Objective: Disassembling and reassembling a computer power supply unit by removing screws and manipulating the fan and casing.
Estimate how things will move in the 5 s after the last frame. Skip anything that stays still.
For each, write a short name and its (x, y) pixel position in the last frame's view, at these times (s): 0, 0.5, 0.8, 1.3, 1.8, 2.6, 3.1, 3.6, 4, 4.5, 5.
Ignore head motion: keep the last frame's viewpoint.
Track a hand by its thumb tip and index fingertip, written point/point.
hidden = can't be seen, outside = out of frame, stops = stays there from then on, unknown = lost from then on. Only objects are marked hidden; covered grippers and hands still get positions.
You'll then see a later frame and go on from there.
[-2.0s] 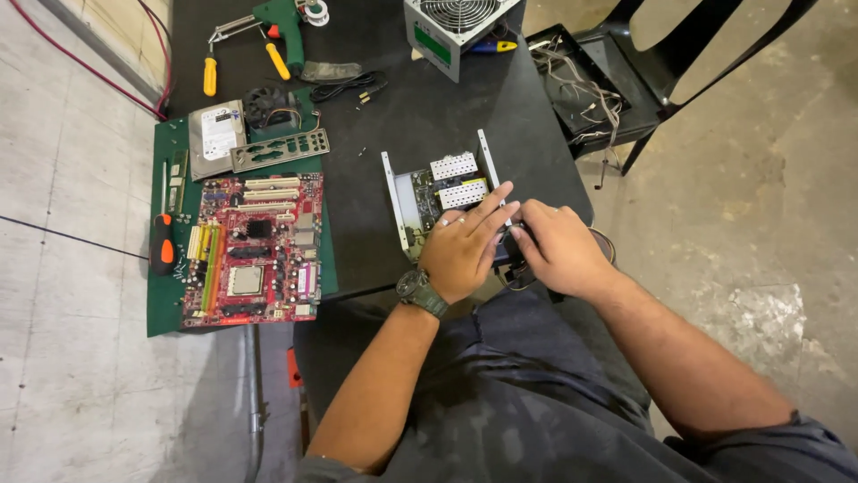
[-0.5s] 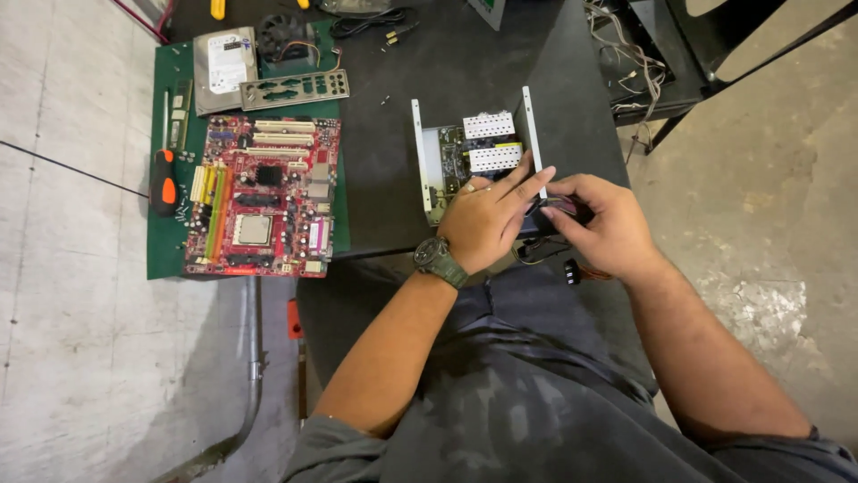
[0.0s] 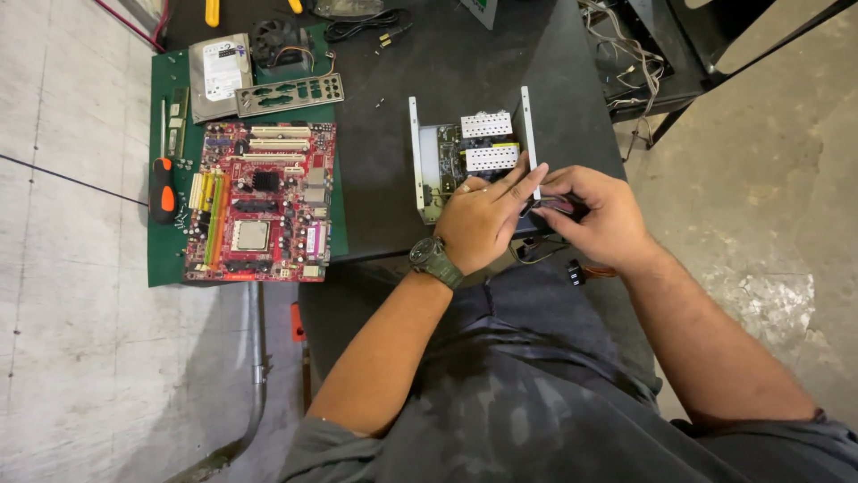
left hand: (519, 197)/(547, 165) (516, 200)/(545, 167) (516, 201)/(543, 167) (519, 213)/(545, 168) (521, 210)/(545, 168) (520, 211)/(543, 169) (518, 213)/(534, 160) stops
right hand: (538, 212)/(550, 197) (540, 214)/(544, 196) (541, 215)/(550, 196) (540, 216)/(545, 196) (538, 211)/(545, 183) (532, 214)/(540, 199) (529, 214)/(538, 192) (533, 223)/(543, 203) (528, 232)/(541, 208) (525, 237)/(544, 212) (531, 220)/(544, 202)

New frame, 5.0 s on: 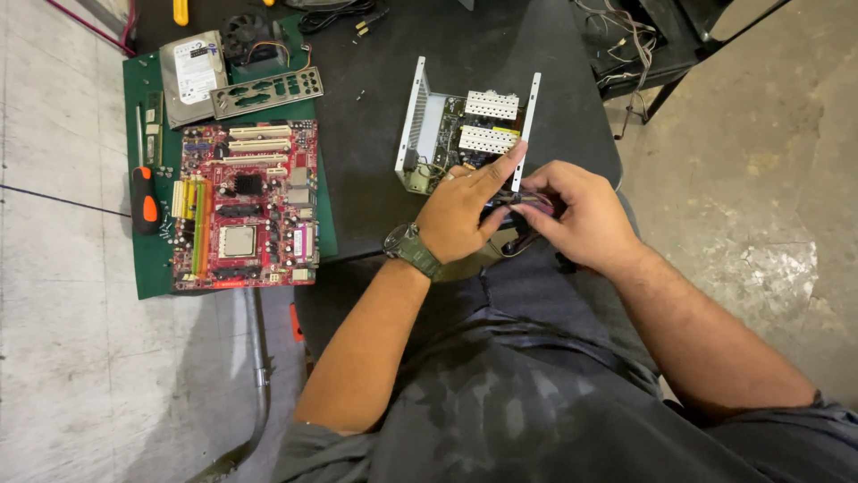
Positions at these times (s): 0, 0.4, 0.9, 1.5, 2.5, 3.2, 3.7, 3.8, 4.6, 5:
left hand: (506, 207)/(525, 146) (511, 203)/(525, 144) (509, 202)/(521, 150) (524, 194)/(525, 172) (518, 191)/(529, 172) (516, 188)/(525, 186) (518, 190)/(525, 176) (518, 187)/(526, 176) (510, 199)/(520, 175) (516, 199)/(518, 172)

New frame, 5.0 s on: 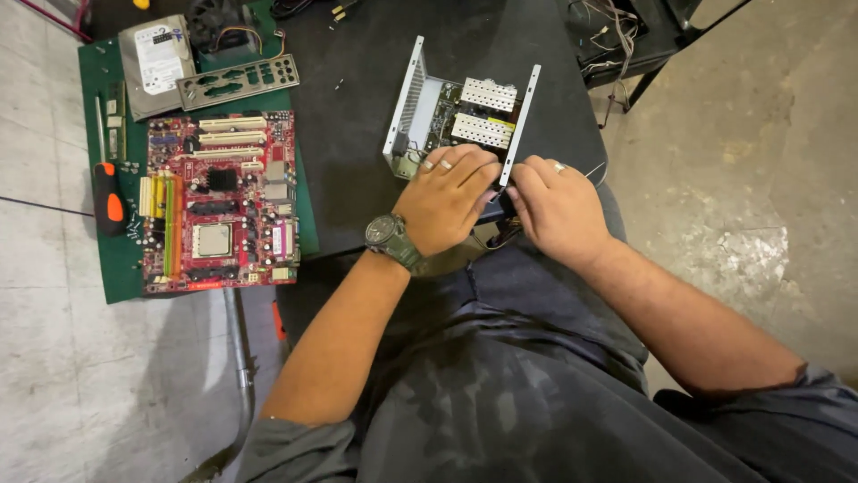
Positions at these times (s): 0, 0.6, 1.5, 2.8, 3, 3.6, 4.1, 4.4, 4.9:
left hand: (500, 192)/(502, 165) (501, 187)/(502, 165) (502, 186)/(499, 174) (503, 177)/(500, 174) (502, 175)/(496, 178) (498, 180)/(496, 172) (496, 176)/(491, 175) (498, 179)/(497, 169) (470, 184)/(487, 166)
right hand: (510, 188)/(515, 179) (509, 187)/(511, 185) (504, 194)/(513, 174) (498, 200)/(515, 181) (498, 200)/(516, 185) (492, 203)/(510, 182) (511, 207)/(498, 193) (508, 209)/(498, 193) (525, 216)/(504, 195)

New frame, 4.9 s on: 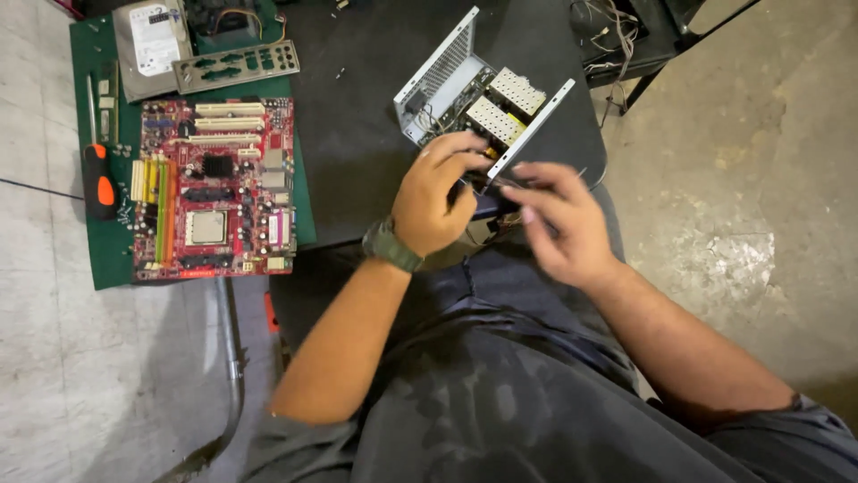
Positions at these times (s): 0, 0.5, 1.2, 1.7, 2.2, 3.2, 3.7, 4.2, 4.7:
left hand: (472, 178)/(489, 160) (487, 189)/(476, 198) (490, 189)/(480, 194) (486, 190)/(481, 188) (490, 182)/(493, 170) (494, 175)/(494, 170) (493, 176)/(490, 172) stops
right hand: (527, 211)/(506, 189) (532, 157)/(514, 129) (532, 160)/(512, 132) (531, 162)/(511, 132) (501, 211)/(510, 174) (500, 190)/(519, 175) (500, 190)/(519, 169) (501, 190)/(519, 172) (497, 188)/(518, 177)

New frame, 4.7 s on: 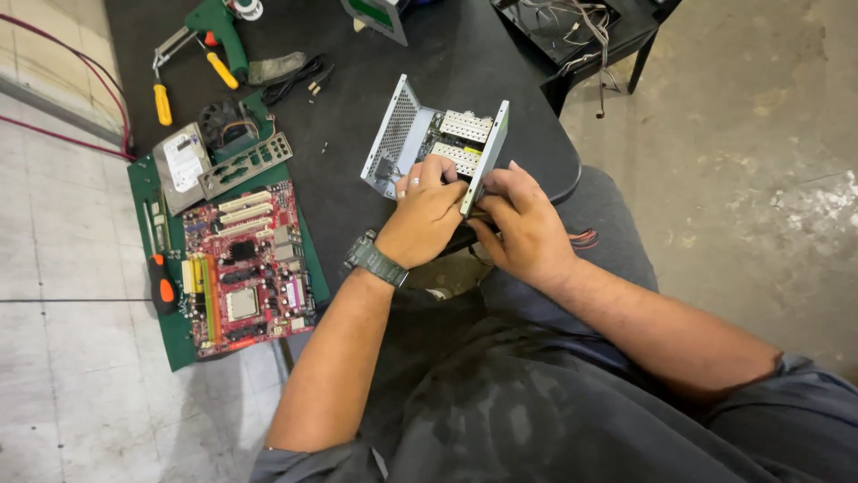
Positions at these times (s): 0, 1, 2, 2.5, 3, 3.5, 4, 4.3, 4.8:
open power supply base with circuit board and cables: (437, 156) (433, 154) (390, 194) (389, 195) (389, 196) (394, 198) (390, 200) (376, 196) (376, 196)
power supply cover with fan and grille: (386, 16) (386, 16) (386, 16) outside outside outside outside (525, 77) (564, 140)
left hand: (464, 202)/(462, 203) (463, 196)/(457, 201) (401, 241)/(352, 185) (377, 220)/(355, 198) (375, 221)/(353, 193) (380, 221)/(357, 191) (387, 230)/(342, 190) (307, 268)/(317, 247) (305, 260)/(329, 262)
right hand: (467, 218)/(483, 204) (469, 226)/(493, 182) (469, 203)/(443, 144) outside outside outside (503, 52)/(489, 59) (501, 116)/(492, 125) (519, 165)/(509, 173)

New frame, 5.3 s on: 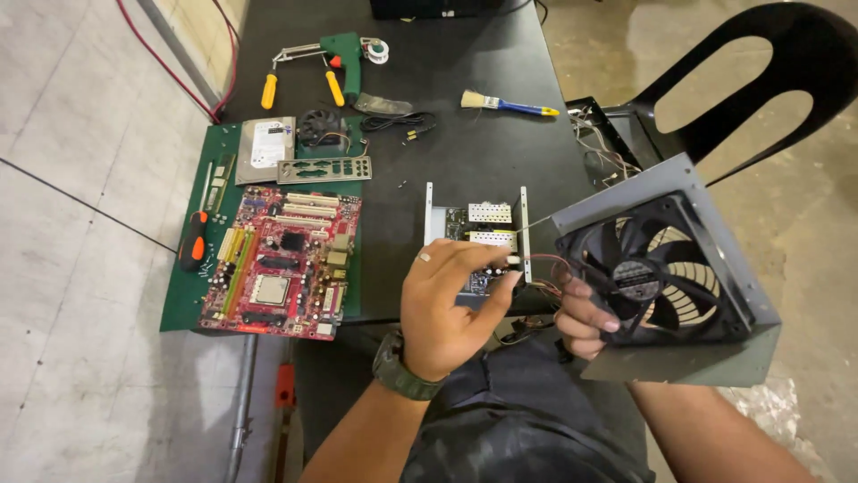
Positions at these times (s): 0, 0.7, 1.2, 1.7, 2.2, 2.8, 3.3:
power supply cover with fan and grille: (657, 275) (631, 282) (616, 284) (642, 292) (614, 283) (591, 227) (468, 247)
left hand: (517, 267)/(512, 247) (559, 277)/(561, 271) (565, 287)/(568, 286) (497, 270)/(497, 250) (492, 274)/(487, 271) (515, 363)/(510, 290) (443, 243)/(405, 205)
right hand: (591, 285)/(588, 286) (572, 290)/(565, 304) (578, 288)/(563, 307) (600, 309)/(573, 316) (590, 312)/(557, 316) (601, 244)/(550, 261) (564, 306)/(553, 330)

